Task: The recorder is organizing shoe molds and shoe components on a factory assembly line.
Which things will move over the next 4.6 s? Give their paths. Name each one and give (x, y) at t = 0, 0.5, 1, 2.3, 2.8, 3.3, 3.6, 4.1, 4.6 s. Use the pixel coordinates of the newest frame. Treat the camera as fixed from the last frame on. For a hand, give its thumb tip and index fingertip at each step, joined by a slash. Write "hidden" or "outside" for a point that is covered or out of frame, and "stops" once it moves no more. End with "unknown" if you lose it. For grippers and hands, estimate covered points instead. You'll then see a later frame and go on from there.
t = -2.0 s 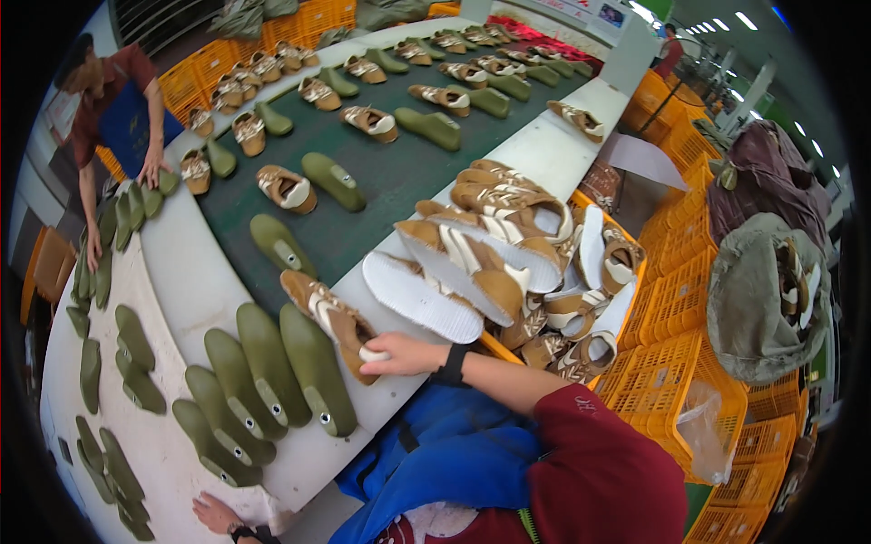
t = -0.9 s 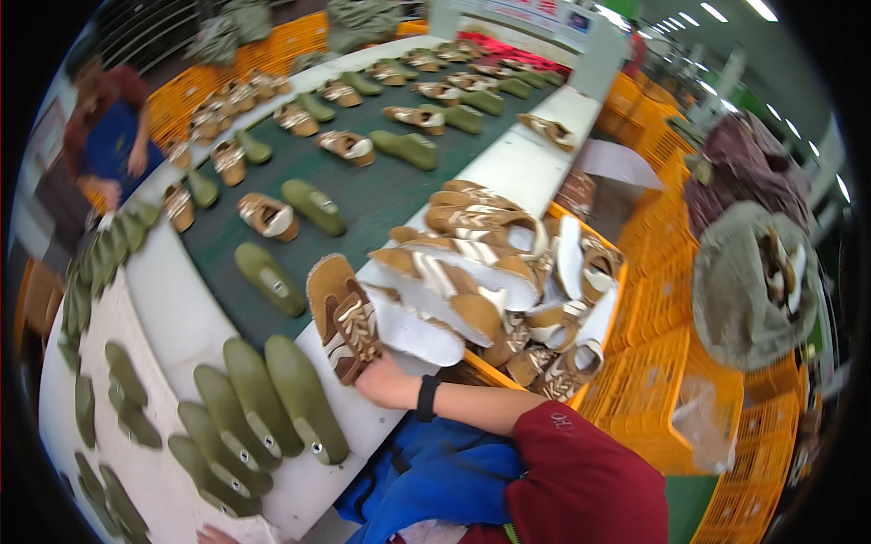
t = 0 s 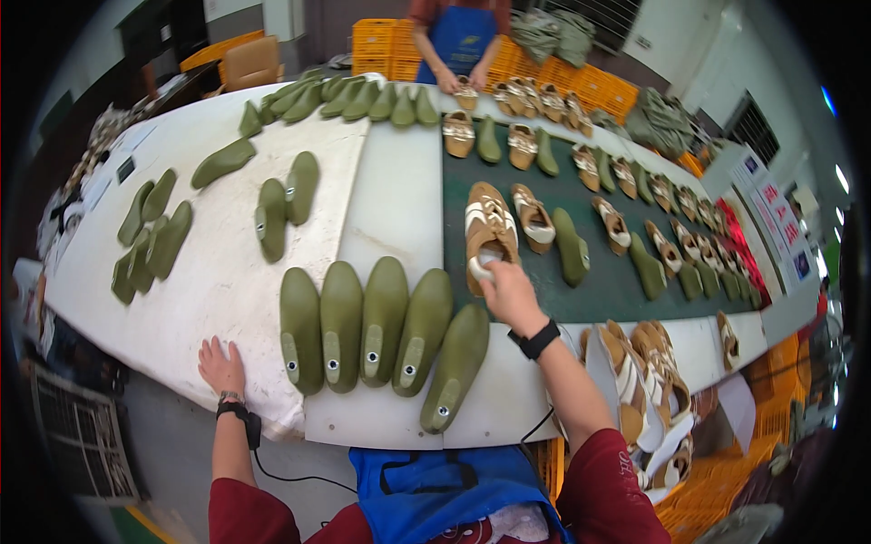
brown and white shoe upper: (490, 238) (487, 194) stops
left hand: (230, 347)/(213, 339) (232, 347)/(214, 340) (236, 331)/(218, 324) (361, 334)/(347, 318) (371, 341)/(357, 321) (378, 332)/(367, 308) (384, 338)/(373, 315) (386, 351)/(371, 318) (217, 294)/(208, 261)
right hand: (486, 282)/(488, 268) (479, 241)/(476, 225) (434, 390)/(437, 361) (456, 380)/(462, 362) (454, 379)/(461, 362) (443, 363)/(449, 346) (451, 370)/(457, 353) (450, 379)/(454, 360) (396, 285)/(396, 267)

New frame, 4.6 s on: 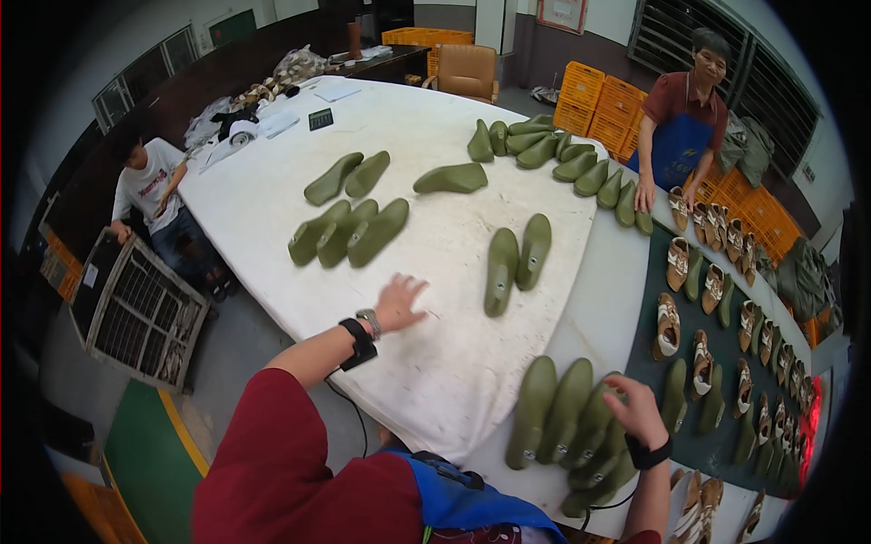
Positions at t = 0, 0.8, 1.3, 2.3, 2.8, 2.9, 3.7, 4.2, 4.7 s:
green shoe mold: (533, 250) (535, 249) (600, 303) (628, 331) (629, 330) (628, 327) (626, 328) (623, 323) (637, 331)
green shoe mold: (499, 271) (499, 271) (574, 305) (596, 315) stops
green shoe mold: (378, 231) (410, 230) (551, 298) (566, 308) stops
green shoe mold: (346, 233) (385, 221) (526, 271) (545, 280) stops
green shoe mold: (450, 178) (450, 178) (450, 178) (465, 224) (509, 278) stops
green shoe mold: (367, 173) (367, 173) (367, 173) (367, 173) (367, 173) (367, 173) (446, 224) (486, 255) (489, 261)
left hand: (423, 315)/(425, 281) (400, 228)/(389, 233) (541, 298)/(539, 269) (438, 220)/(445, 215) (493, 260)/(499, 244) (442, 218)/(440, 198) (421, 209)/(422, 196) (490, 266)/(486, 249) (331, 199)/(323, 180)
right hand: (607, 398)/(610, 383) (526, 260)/(542, 246) (596, 320)/(612, 306) (618, 347)/(641, 329) (621, 345)/(643, 328) (621, 344)/(641, 324) (618, 345)/(640, 327) (616, 340)/(638, 324) (630, 355)/(648, 332)

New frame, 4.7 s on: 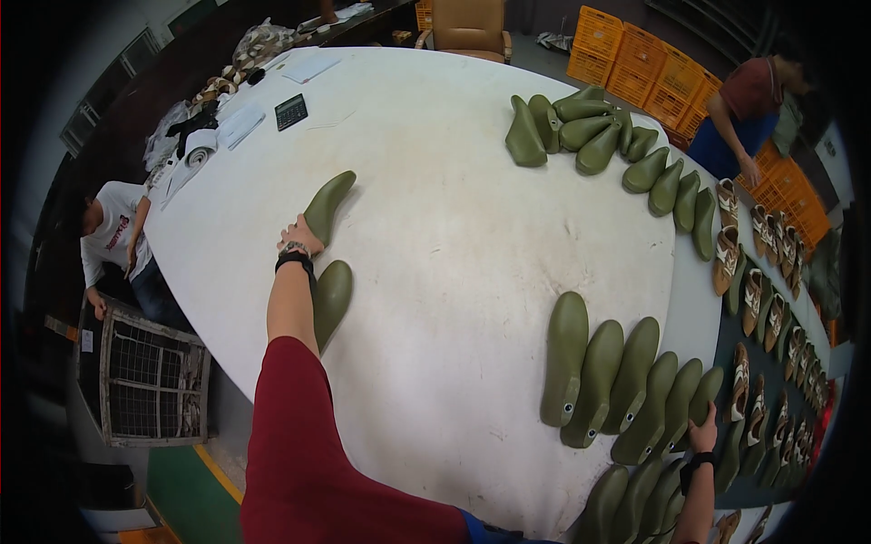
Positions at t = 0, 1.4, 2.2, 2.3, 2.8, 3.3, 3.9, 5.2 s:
green shoe mold: (663, 542) (663, 542) (663, 542) (663, 542) (663, 542) (663, 542) (685, 524) (720, 426)
green shoe mold: (327, 208) (526, 352) stops
green shoe mold: (329, 302) (308, 320) (504, 517) (543, 527) (573, 531) (599, 540) outside outside
left hand: (314, 246)/(299, 216) (302, 309)/(302, 280) (467, 508)/(459, 478) (498, 512)/(497, 485) (536, 497)/(540, 476) (539, 512)/(544, 498) (531, 487)/(539, 473) (541, 512)/(546, 497)
right hand: (691, 424)/(712, 400) (674, 477)/(695, 458) (636, 539)/(651, 531) (639, 539)/(650, 532) (646, 535)/(657, 525) (655, 527)/(663, 519) (669, 511)/(672, 503) (709, 425)/(723, 410)

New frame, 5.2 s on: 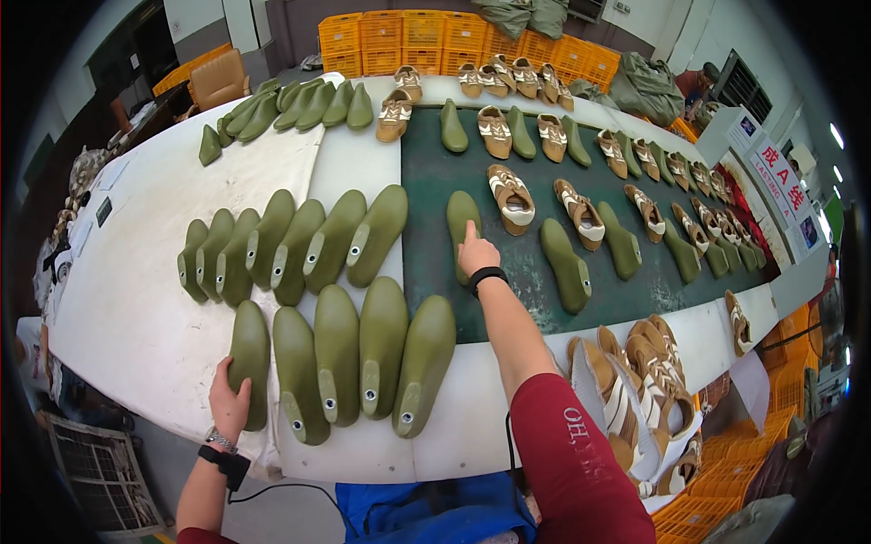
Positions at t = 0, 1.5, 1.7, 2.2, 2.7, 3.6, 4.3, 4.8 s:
brown and white shoe upper: (599, 401) (599, 401) (591, 404) (605, 357) (388, 448) (460, 340) (434, 196) (434, 196)
green shoe mold: (465, 234) (502, 266) stops
green shoe mold: (249, 363) (266, 420) (267, 415) (277, 422) (277, 422) (251, 387) (246, 367) (253, 354)
left hand: (245, 383)/(230, 359) (241, 372)/(228, 348) (239, 371)/(227, 347) (233, 370)/(217, 343) (287, 414)/(301, 390) (263, 360)/(260, 342) (241, 371)/(229, 353) (245, 374)/(236, 352)
right hand: (463, 246)/(473, 223) (590, 418)/(608, 391) (609, 450)/(632, 429) (632, 428)/(643, 412) (480, 460)/(458, 455) (525, 399)/(514, 382) (434, 264)/(433, 243) (372, 380)/(376, 346)

